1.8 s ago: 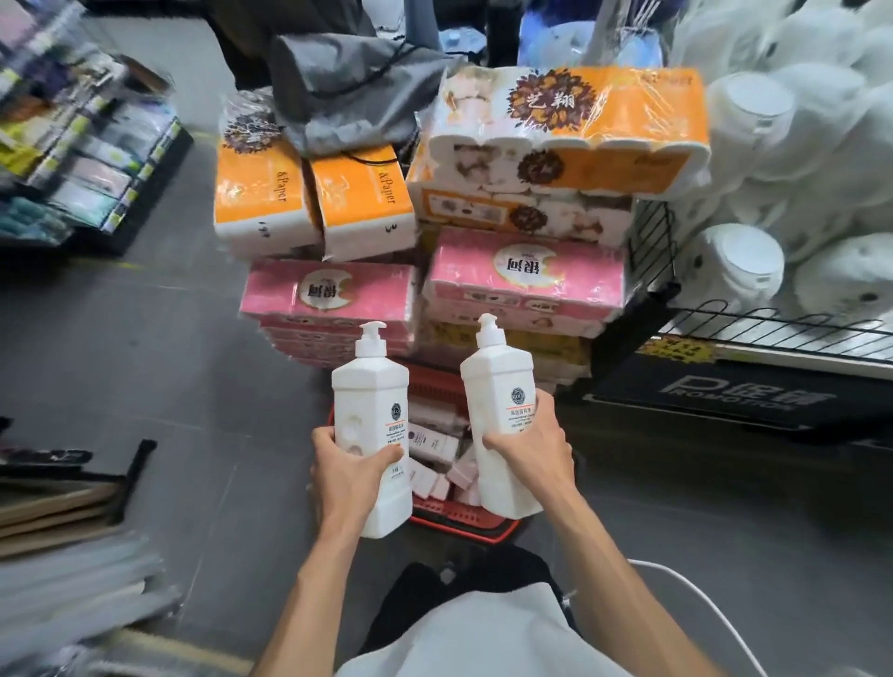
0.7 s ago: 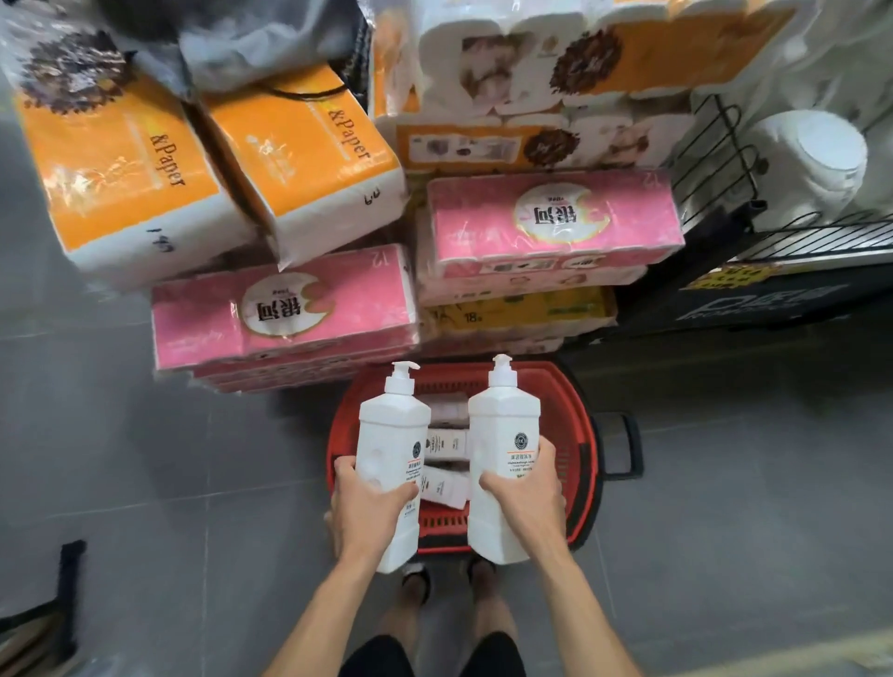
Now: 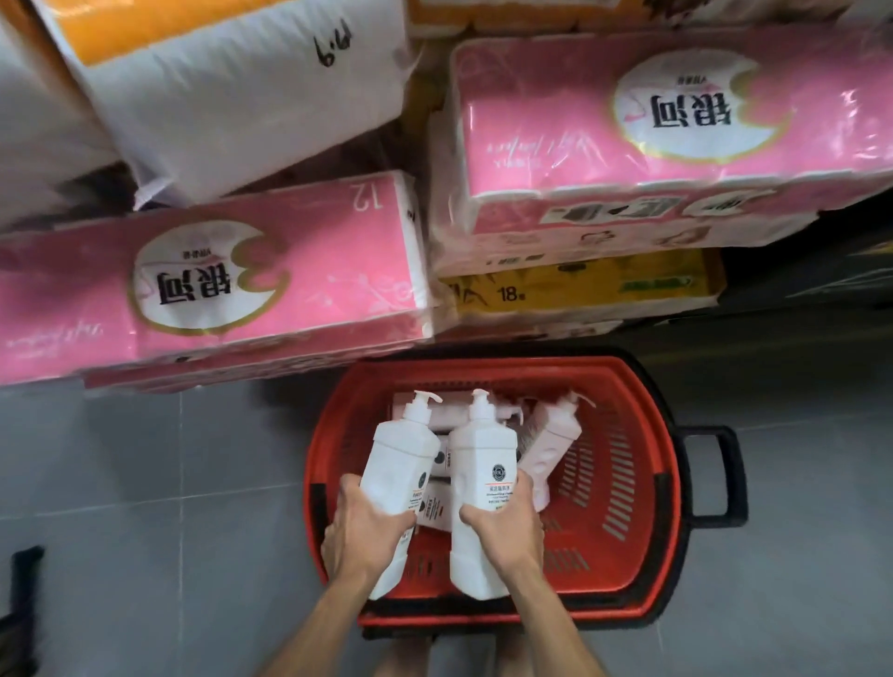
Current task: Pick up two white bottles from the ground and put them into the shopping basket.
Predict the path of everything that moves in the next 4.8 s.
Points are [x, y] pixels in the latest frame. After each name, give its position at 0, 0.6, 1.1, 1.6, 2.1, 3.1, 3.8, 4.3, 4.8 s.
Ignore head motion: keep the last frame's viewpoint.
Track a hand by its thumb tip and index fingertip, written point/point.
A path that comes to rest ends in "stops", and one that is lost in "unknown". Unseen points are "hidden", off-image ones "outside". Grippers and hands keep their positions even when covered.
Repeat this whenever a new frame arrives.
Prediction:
white pump bottle: [395, 496] [388, 481] [387, 474] [395, 469] [396, 481] [396, 481] hidden hidden hidden
white pump bottle: [483, 503] [461, 489] [451, 479] [437, 491] [438, 493] [438, 493] hidden hidden hidden
left hand: [416, 512]/[368, 489] [413, 488]/[372, 471] [409, 482]/[371, 464] [398, 465]/[381, 439] [443, 487]/[429, 439] outside unknown
right hand: [462, 511]/[503, 474] [443, 492]/[479, 465] [431, 479]/[467, 459] [444, 484]/[459, 469] [503, 483]/[510, 444] outside unknown

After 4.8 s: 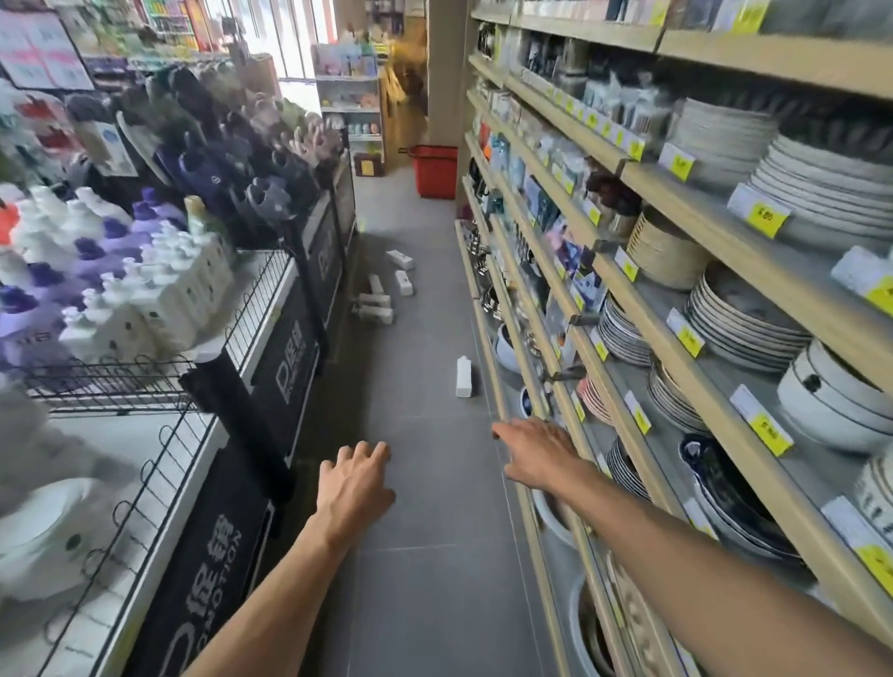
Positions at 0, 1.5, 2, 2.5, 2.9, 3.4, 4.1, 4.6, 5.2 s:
left hand: [392, 489]/[385, 452] [377, 288]/[374, 281] [365, 255]/[363, 246] [373, 226]/[369, 220] [369, 215]/[365, 211] [357, 202]/[353, 199] [367, 196]/[363, 194] [364, 230]/[358, 229] [367, 283]/[362, 286]
right hand: [513, 458]/[496, 433] [457, 285]/[457, 273] [440, 250]/[442, 242] [429, 218]/[432, 214] [410, 204]/[413, 202] [394, 187]/[396, 185] [396, 179]/[396, 178] [384, 212]/[382, 212] [380, 267]/[376, 266]

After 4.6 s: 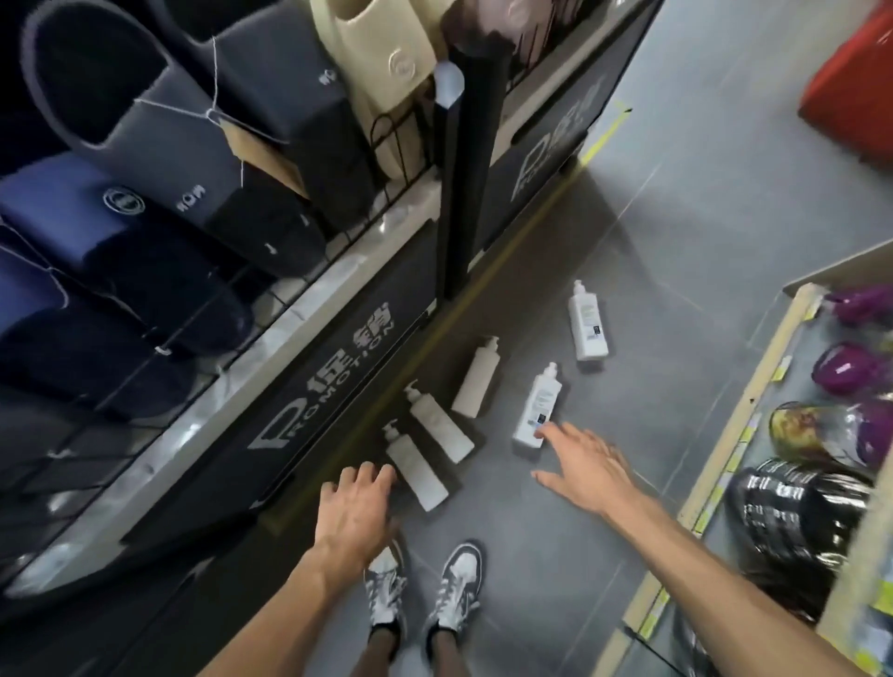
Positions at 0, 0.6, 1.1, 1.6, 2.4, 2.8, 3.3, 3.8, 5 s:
white pump bottle: [416, 469] [416, 469] [415, 471] [412, 471] [376, 465] [309, 487] outside hidden hidden
white pump bottle: [441, 426] [441, 426] [441, 426] [437, 420] [454, 442] [461, 426] [346, 537] [94, 448] hidden
left hand: [397, 510]/[394, 466] [407, 471]/[397, 459] [422, 454]/[389, 462] [417, 450]/[384, 461] [394, 449]/[355, 456] [338, 458]/[266, 465] outside unknown
right hand: [530, 468]/[538, 432] [470, 441]/[471, 415] [438, 441]/[440, 409] [427, 434]/[441, 404] [439, 449]/[472, 415] [425, 432]/[490, 392] [219, 556]/[414, 491] outside/[196, 325] unknown

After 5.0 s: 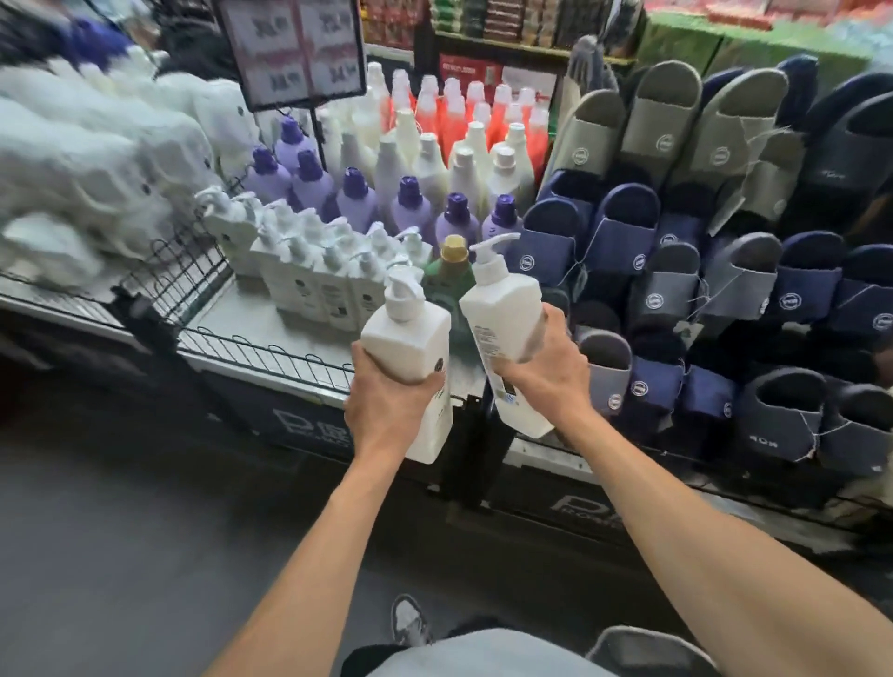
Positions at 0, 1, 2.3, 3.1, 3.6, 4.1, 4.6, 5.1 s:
white pump bottle: [410, 370] [128, 366] outside outside outside outside outside outside
white pump bottle: [509, 345] [238, 302] outside outside outside outside outside outside
left hand: [447, 371]/[384, 351] [162, 349]/[88, 364] outside outside outside outside outside outside
right hand: [490, 357]/[534, 308] [231, 322]/[240, 267] outside outside outside outside outside outside

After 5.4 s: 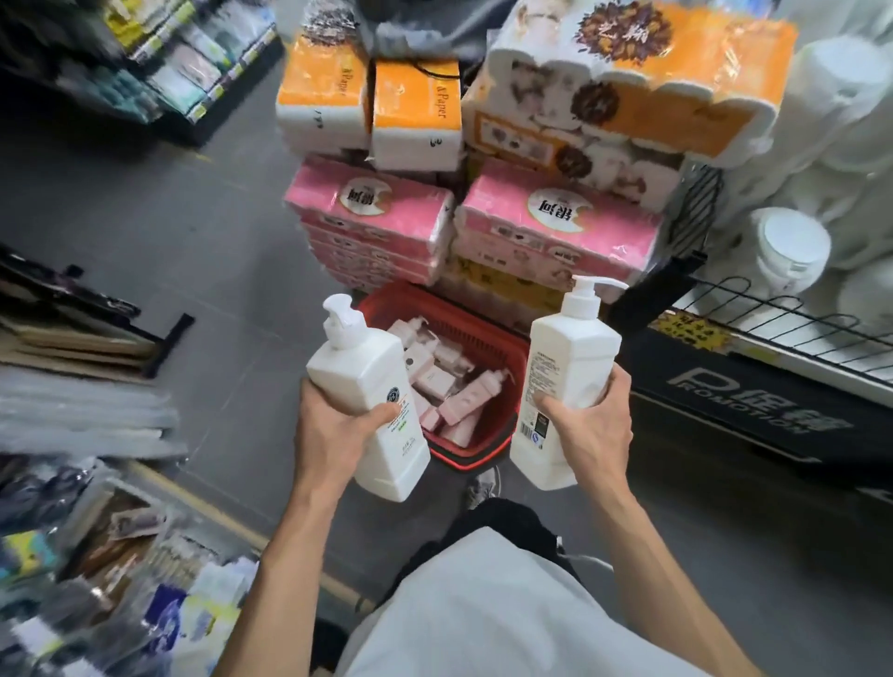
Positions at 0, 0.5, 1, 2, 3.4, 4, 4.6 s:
white pump bottle: [371, 406] [393, 373] [398, 342] [438, 393] [454, 410] stops
white pump bottle: [564, 391] [557, 398] [553, 367] [488, 414] [483, 413] [479, 422] [479, 422]
left hand: [397, 412]/[345, 374] [408, 356]/[380, 309] [415, 316]/[399, 280] [461, 364]/[446, 347] [462, 379]/[461, 367] [461, 360]/[473, 341] [584, 405]/[621, 380]
right hand: [535, 397]/[594, 363] [525, 371]/[589, 356] [525, 324]/[580, 331] [477, 383]/[509, 368] [470, 400]/[480, 388] [488, 382]/[507, 357] [613, 430]/[651, 413]

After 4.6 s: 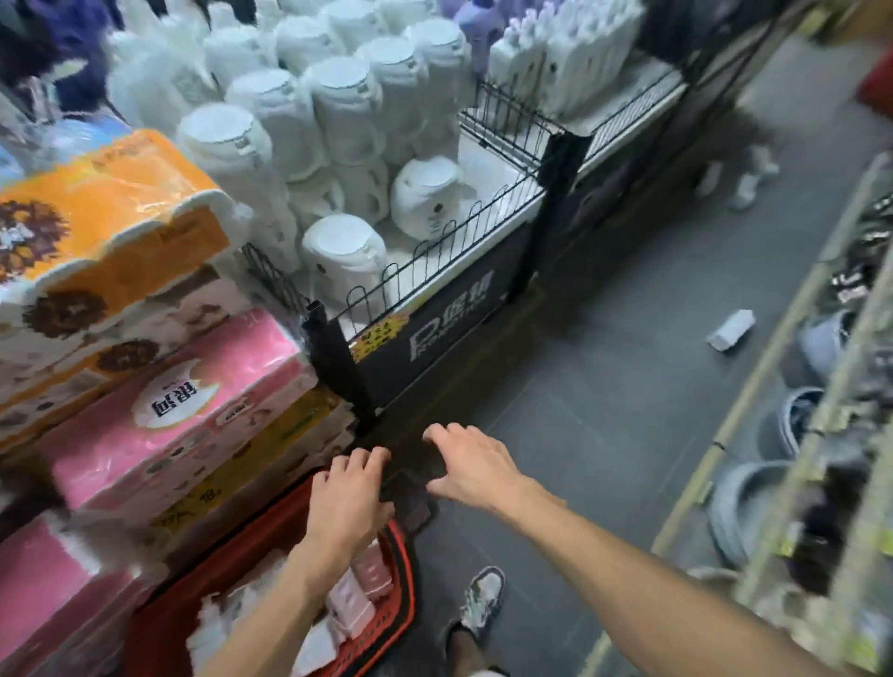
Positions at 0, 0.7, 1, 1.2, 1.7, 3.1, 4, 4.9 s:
left hand: [395, 496]/[387, 444] [633, 372]/[642, 329] [683, 316]/[694, 278] [702, 278]/[715, 244] [780, 226]/[791, 198] [839, 131]/[847, 117] [781, 169]/[788, 162] [677, 269]/[681, 266]
right hand: [429, 482]/[428, 435] [709, 369]/[723, 348] [757, 325]/[775, 316] [787, 292]/[806, 290] [853, 244]/[864, 250] outside [848, 241]/[851, 243] [730, 313]/[749, 324]

